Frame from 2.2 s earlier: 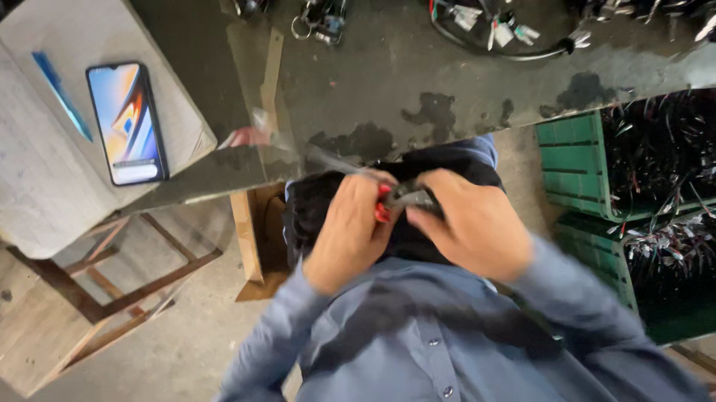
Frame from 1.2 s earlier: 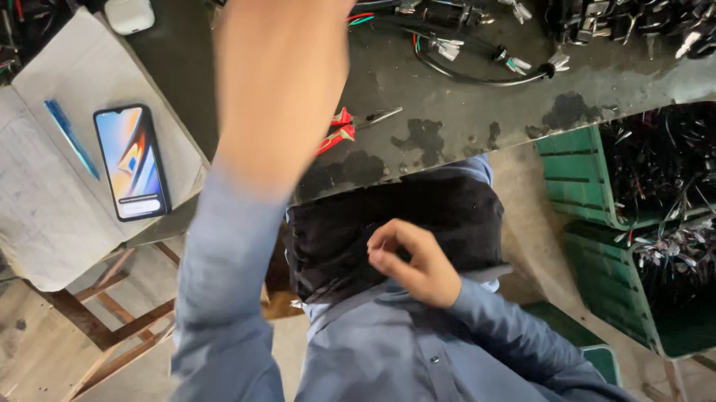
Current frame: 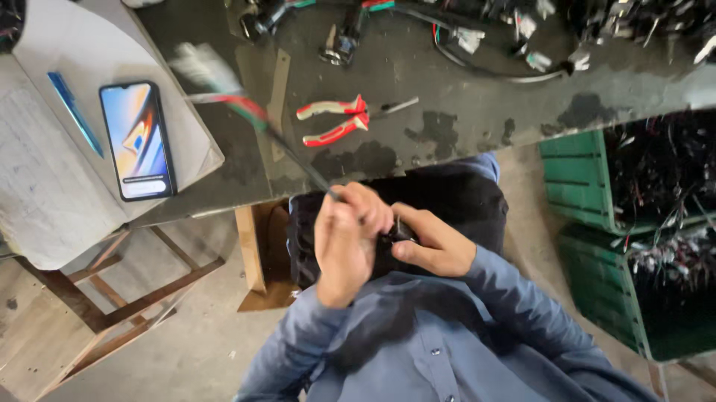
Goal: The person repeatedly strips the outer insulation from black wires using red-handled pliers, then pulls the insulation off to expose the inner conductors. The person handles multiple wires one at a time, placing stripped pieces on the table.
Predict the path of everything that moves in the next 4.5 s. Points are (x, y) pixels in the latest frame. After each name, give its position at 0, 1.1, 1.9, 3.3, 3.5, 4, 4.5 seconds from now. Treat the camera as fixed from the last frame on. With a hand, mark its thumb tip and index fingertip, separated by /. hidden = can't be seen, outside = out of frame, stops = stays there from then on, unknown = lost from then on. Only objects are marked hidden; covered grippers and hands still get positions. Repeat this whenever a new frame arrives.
red-handled needle-nose pliers: (356, 116) (356, 116) (356, 116) (385, 225) (390, 217) (390, 211) (356, 112)
black ignition switch with cable: (304, 168) (309, 186) (405, 122) (344, 155) (347, 158) (336, 178) hidden
left hand: (346, 207)/(367, 212) (403, 227)/(406, 206) (387, 143)/(362, 103) (393, 231)/(382, 221) (403, 225)/(386, 215) (403, 222)/(392, 206) (371, 122)/(349, 81)
right hand: (394, 251)/(387, 228) (396, 231)/(399, 213) (443, 205)/(444, 181) (409, 209)/(413, 182) (406, 206)/(417, 182) (418, 225)/(426, 202) (477, 168)/(509, 145)

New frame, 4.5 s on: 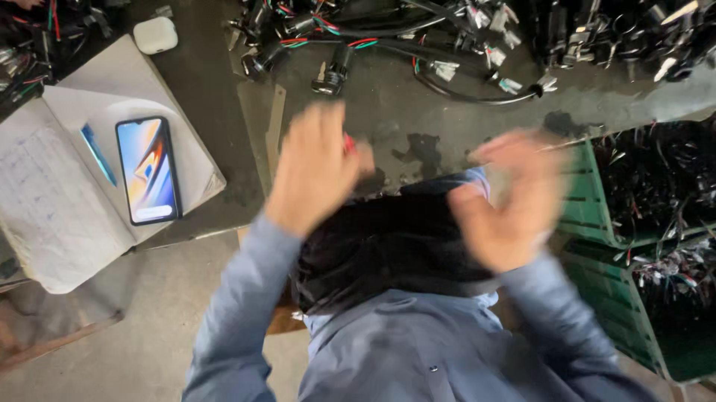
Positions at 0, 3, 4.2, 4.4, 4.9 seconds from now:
red-handled needle-nose pliers: (349, 145) (340, 160) (344, 152) stops
black ignition switch with cable: hidden hidden (355, 175) (432, 228) (418, 204)
bunch of black ignition switches with cables: (380, 20) hidden (345, 60) stops
left hand: (362, 154)/(340, 119) (347, 173)/(333, 144) (377, 208)/(405, 209) (413, 249)/(417, 259) (394, 231)/(398, 241)

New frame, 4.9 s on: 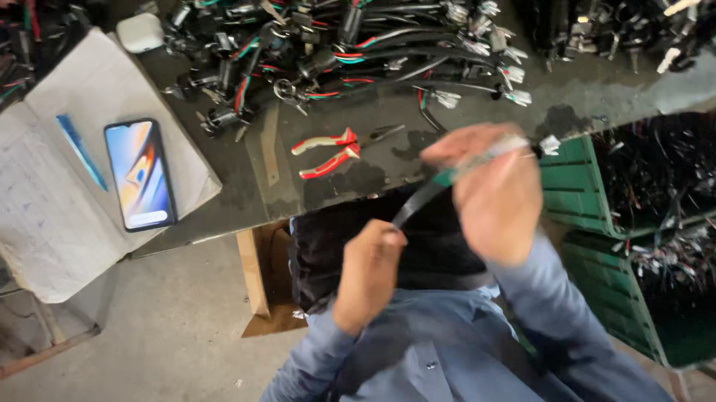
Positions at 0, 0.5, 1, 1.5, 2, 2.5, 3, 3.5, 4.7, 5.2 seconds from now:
red-handled needle-nose pliers: (348, 146) (348, 146) (348, 146) (348, 146) (348, 146) (348, 146) (348, 146) (358, 208) (379, 237) (388, 237)
black ignition switch with cable: (420, 199) (310, 187) (332, 190) (314, 178) (312, 171) (313, 195) (330, 213) (378, 137) (339, 159) (334, 229)
left hand: (396, 227)/(399, 236) (333, 217)/(360, 211) (375, 228)/(362, 203) (369, 232)/(352, 202) (369, 240)/(356, 222) (386, 229)/(387, 211) (397, 244)/(404, 232) (372, 219)/(360, 211) (391, 246)/(378, 240) (396, 233)/(391, 211)
right hand: (458, 190)/(437, 194) (388, 246)/(383, 230) (389, 239)/(383, 208) (380, 243)/(375, 215) (383, 250)/(371, 222) (389, 234)/(387, 215) (403, 242)/(398, 247) (416, 217)/(410, 200) (407, 220)/(405, 195) (420, 270)/(418, 248)

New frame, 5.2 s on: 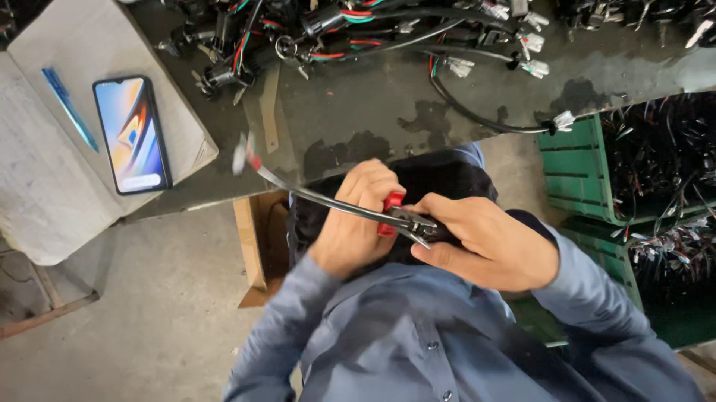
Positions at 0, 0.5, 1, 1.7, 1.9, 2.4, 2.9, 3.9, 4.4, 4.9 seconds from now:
red-handled needle-nose pliers: (394, 213) (377, 219) (370, 172) (359, 86) stops
black ignition switch with cable: (336, 204) (375, 167) hidden hidden hidden hidden hidden hidden hidden hidden
black ignition switch with cable: hidden hidden (401, 41) (422, 175) (427, 181) (377, 155) (330, 139) (300, 215) (314, 175) (391, 128)
left hand: (400, 210)/(397, 186) (388, 219)/(373, 209) (404, 34)/(394, 13) (381, 210)/(391, 210) (392, 211)/(398, 210) (367, 198)/(382, 213) (357, 194)/(362, 169) (388, 213)/(384, 192) (388, 223)/(393, 204) (381, 144)/(353, 96)
right hand: (425, 249)/(424, 226) (421, 204)/(422, 183) (481, 120)/(486, 107) (485, 98)/(419, 106) (430, 175)/(416, 175) (416, 204)/(405, 183) (392, 222)/(386, 205) (398, 218)/(393, 198) (395, 219)/(395, 209) (420, 200)/(414, 187)

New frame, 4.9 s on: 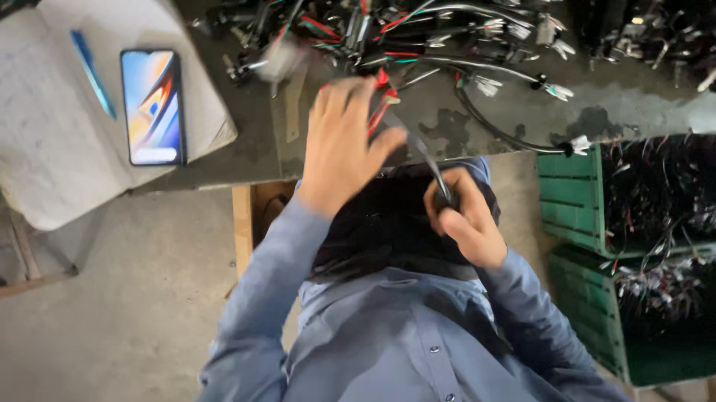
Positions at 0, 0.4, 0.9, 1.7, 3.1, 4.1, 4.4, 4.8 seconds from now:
red-handled needle-nose pliers: (384, 90) (363, 210) (410, 209) (398, 207) (382, 85) stops
black ignition switch with cable: (412, 136) (387, 135) (370, 157) (362, 142) hidden hidden hidden hidden
black ignition switch with cable: hidden hidden hidden hidden (354, 9) (350, 166) (346, 162) (380, 209)
left hand: (400, 151)/(378, 101) (376, 228)/(370, 209) (419, 222)/(415, 202) (409, 219)/(396, 206) outside (341, 206)/(365, 213) (344, 180)/(360, 189) (367, 219)/(384, 230)
right hand: (434, 211)/(428, 197) (427, 211)/(424, 192) (430, 217)/(420, 183) (417, 204)/(424, 181) (398, 229)/(402, 209) (391, 227)/(390, 213) (392, 242)/(389, 219) (402, 231)/(386, 228)

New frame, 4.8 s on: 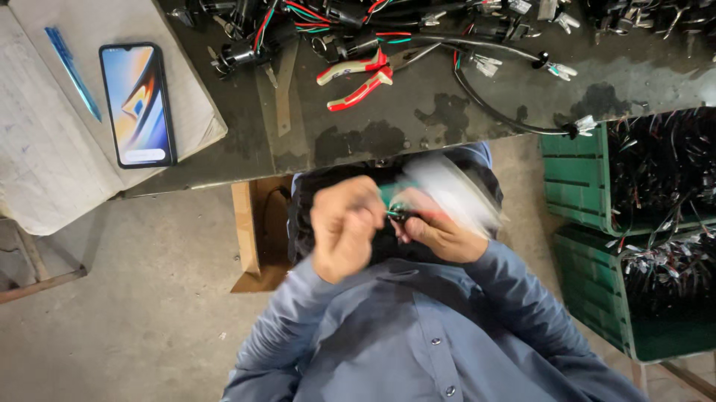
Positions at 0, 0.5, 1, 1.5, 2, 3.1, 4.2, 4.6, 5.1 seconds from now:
red-handled needle-nose pliers: (378, 69) (378, 69) (378, 69) (378, 69) (378, 69) (393, 216) (397, 199) (404, 212) (360, 171)
black ignition switch with cable: (380, 201) (328, 153) (318, 139) (327, 135) (312, 176) (386, 130) (355, 134) (334, 200) outside
left hand: (367, 214)/(384, 223) (345, 205)/(370, 206) (360, 191)/(337, 154) (383, 207)/(375, 183) (394, 199)/(397, 185) (403, 229)/(399, 211) (402, 209)/(390, 198) (414, 205)/(405, 191) (372, 180)/(358, 162)
right hand: (403, 223)/(387, 219) (390, 223)/(384, 212) (394, 215)/(396, 192) (398, 220)/(392, 192) (406, 206)/(415, 191) (437, 207)/(428, 175) (418, 194)/(425, 166) (437, 252)/(435, 233) (575, 112)/(613, 101)

